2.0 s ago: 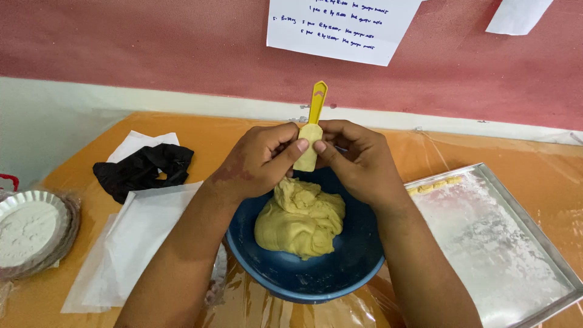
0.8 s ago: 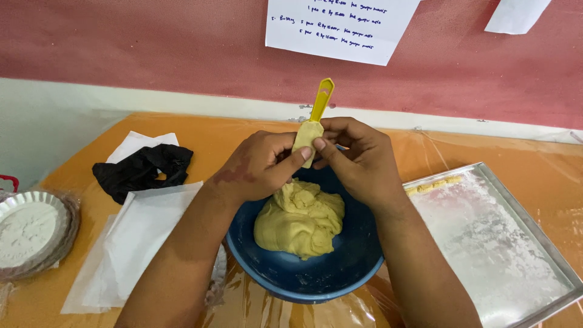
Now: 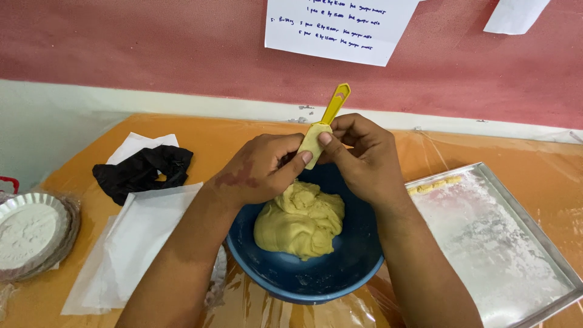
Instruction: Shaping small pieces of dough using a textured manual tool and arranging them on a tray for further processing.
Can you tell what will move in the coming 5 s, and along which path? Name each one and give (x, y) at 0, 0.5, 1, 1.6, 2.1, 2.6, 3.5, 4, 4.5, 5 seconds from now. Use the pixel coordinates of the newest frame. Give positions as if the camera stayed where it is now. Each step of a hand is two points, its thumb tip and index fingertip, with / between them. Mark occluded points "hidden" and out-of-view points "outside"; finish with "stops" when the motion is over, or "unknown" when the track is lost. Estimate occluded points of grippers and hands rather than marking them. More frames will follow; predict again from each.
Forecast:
yellow ridged plastic dough paddle: (323, 127) (322, 127) (309, 141) (308, 145) (310, 144) (307, 133) (305, 128) (310, 136) stops
small piece of pale yellow dough: (313, 146) (313, 147) (310, 163) (307, 167) (310, 166) (307, 155) (313, 147) (330, 136) (328, 108) (323, 114)
left hand: (308, 149)/(292, 174) (309, 148)/(288, 174) (301, 135)/(291, 160) (300, 137)/(285, 170) (302, 137)/(287, 170) (296, 126)/(287, 160) (305, 130)/(292, 156) (289, 131)/(296, 141) (306, 144)/(307, 143) (310, 154)/(308, 144)
right hand: (322, 134)/(321, 130) (330, 130)/(320, 128) (324, 138)/(309, 140) (314, 146)/(303, 146) (311, 147)/(302, 143) (317, 147)/(304, 129) (289, 174)/(299, 113) (321, 138)/(326, 99) (330, 131)/(325, 111) (312, 145)/(316, 113)

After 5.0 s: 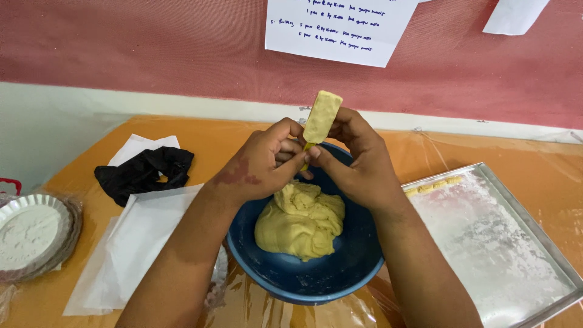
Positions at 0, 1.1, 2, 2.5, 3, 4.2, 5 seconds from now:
yellow ridged plastic dough paddle: (313, 138) (316, 144) (319, 146) (320, 150) (321, 152) (318, 153) (319, 157)
small piece of pale yellow dough: (322, 117) (323, 125) (326, 128) (328, 129) (332, 132) (330, 129) (339, 129)
left hand: (310, 156)/(308, 146) (316, 166)/(309, 162) (318, 171)/(311, 165) (317, 176)/(311, 169) stops
right hand: (312, 147)/(316, 115) (315, 147)/(317, 123) (316, 146)/(320, 128) (323, 136)/(324, 132) (317, 144)/(324, 116) (318, 141)/(325, 107) (376, 109)/(342, 108)

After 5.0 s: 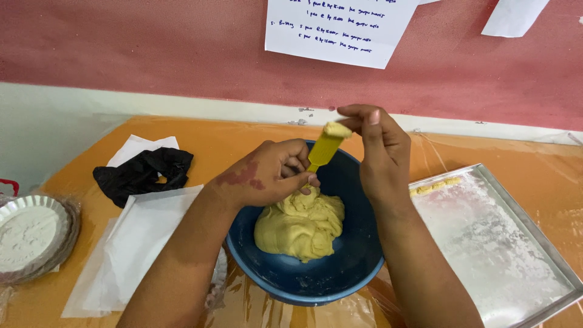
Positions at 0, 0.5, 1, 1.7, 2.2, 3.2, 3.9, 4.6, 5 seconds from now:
yellow ridged plastic dough paddle: (319, 158) (319, 155) (319, 158) (316, 155) (314, 156) (315, 157) (315, 159) (315, 159) (311, 144)
small piece of pale yellow dough: (338, 129) (340, 117) (375, 103) hidden hidden (414, 204) stops
left hand: (314, 178)/(312, 173) (314, 175)/(311, 172) (314, 174)/(311, 171) (313, 175)/(310, 167) (314, 174)/(309, 169) (312, 175)/(309, 171) (313, 176)/(308, 171) (312, 176)/(308, 171) (310, 165)/(312, 146)
right hand: (375, 110)/(341, 109) (342, 124)/(343, 109) (388, 108)/(372, 103) (476, 160)/(484, 161) (426, 210)/(419, 190) (421, 210)/(420, 202) (431, 206)/(425, 197) (410, 212)/(407, 205) (413, 184)/(409, 176)

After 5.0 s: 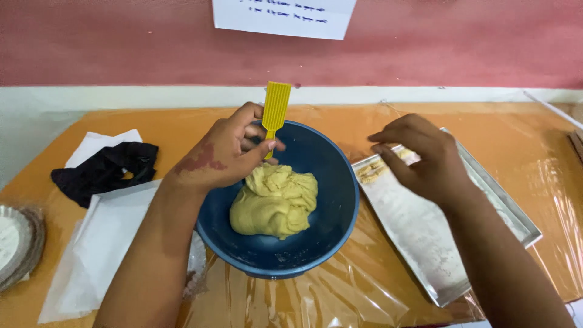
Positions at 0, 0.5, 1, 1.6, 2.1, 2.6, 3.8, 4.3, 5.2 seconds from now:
yellow ridged plastic dough paddle: (272, 122) (229, 95) (235, 101) (257, 123) (264, 141) (264, 142) (263, 141) stops
left hand: (274, 143)/(275, 123) (234, 117)/(231, 90) (237, 120)/(237, 94) (261, 143)/(261, 125) (261, 167)/(262, 133) (265, 167)/(266, 134) (261, 168)/(265, 128) (264, 166)/(269, 129) (266, 168)/(267, 134)
right hand: (375, 150)/(371, 143) (248, 179)/(244, 171) (263, 199)/(247, 180) (275, 178)/(266, 170) (271, 177)/(251, 164) (269, 169)/(257, 162) (270, 168)/(259, 161) (271, 166)/(260, 163) (268, 167)/(256, 157)

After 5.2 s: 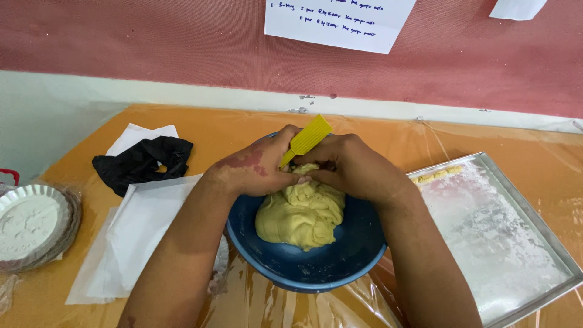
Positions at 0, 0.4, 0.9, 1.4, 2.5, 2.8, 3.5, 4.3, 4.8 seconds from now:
yellow ridged plastic dough paddle: (300, 145) (299, 144) (300, 145) (300, 144) (297, 137) (301, 149) (286, 122) (290, 116) (290, 125)
left hand: (303, 176)/(306, 142) (299, 173)/(304, 141) (300, 171)/(304, 143) (299, 170)/(307, 137) (298, 152)/(306, 146) (305, 170)/(310, 153) (304, 131)/(298, 133) (285, 125)/(296, 113) (286, 131)/(297, 123)
right hand: (305, 175)/(294, 164) (306, 177)/(294, 167) (309, 173)/(298, 167) (309, 169)/(301, 162) (315, 155)/(308, 143) (320, 150)/(312, 143) (307, 154)/(314, 166) (309, 146)/(302, 153) (309, 143)/(312, 130)

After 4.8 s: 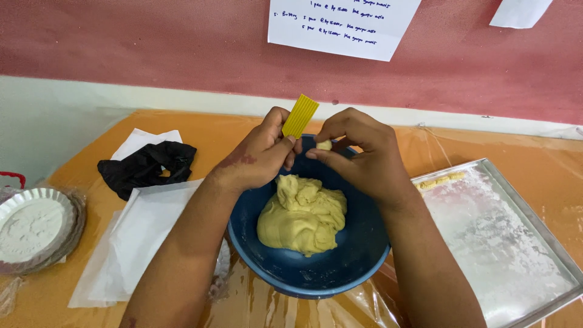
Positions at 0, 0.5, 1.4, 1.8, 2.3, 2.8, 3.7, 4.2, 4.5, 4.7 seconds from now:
yellow ridged plastic dough paddle: (292, 130) (296, 137) (296, 146) (296, 139) (291, 144) (291, 146) (291, 149) (289, 142) (286, 144) (286, 146)
small piece of pale yellow dough: (323, 145) (320, 137) (317, 143) (314, 133) (311, 138) (311, 141) (315, 143) (311, 137) stops
left hand: (289, 136)/(299, 129) (292, 143)/(306, 135) (311, 141)/(308, 161) (317, 135)/(309, 156) (312, 137)/(310, 151) (313, 147)/(310, 157) (310, 150)/(309, 159) (303, 135)/(306, 152) (314, 132)/(310, 149) (310, 142)/(304, 157)
right hand: (311, 148)/(314, 135) (315, 140)/(310, 126) (315, 144)/(315, 132) (324, 131)/(325, 102) (319, 136)/(312, 123) (318, 137)/(314, 131) (318, 136)/(312, 135) (319, 135)/(310, 131) (323, 132)/(307, 131) (319, 137)/(308, 135)

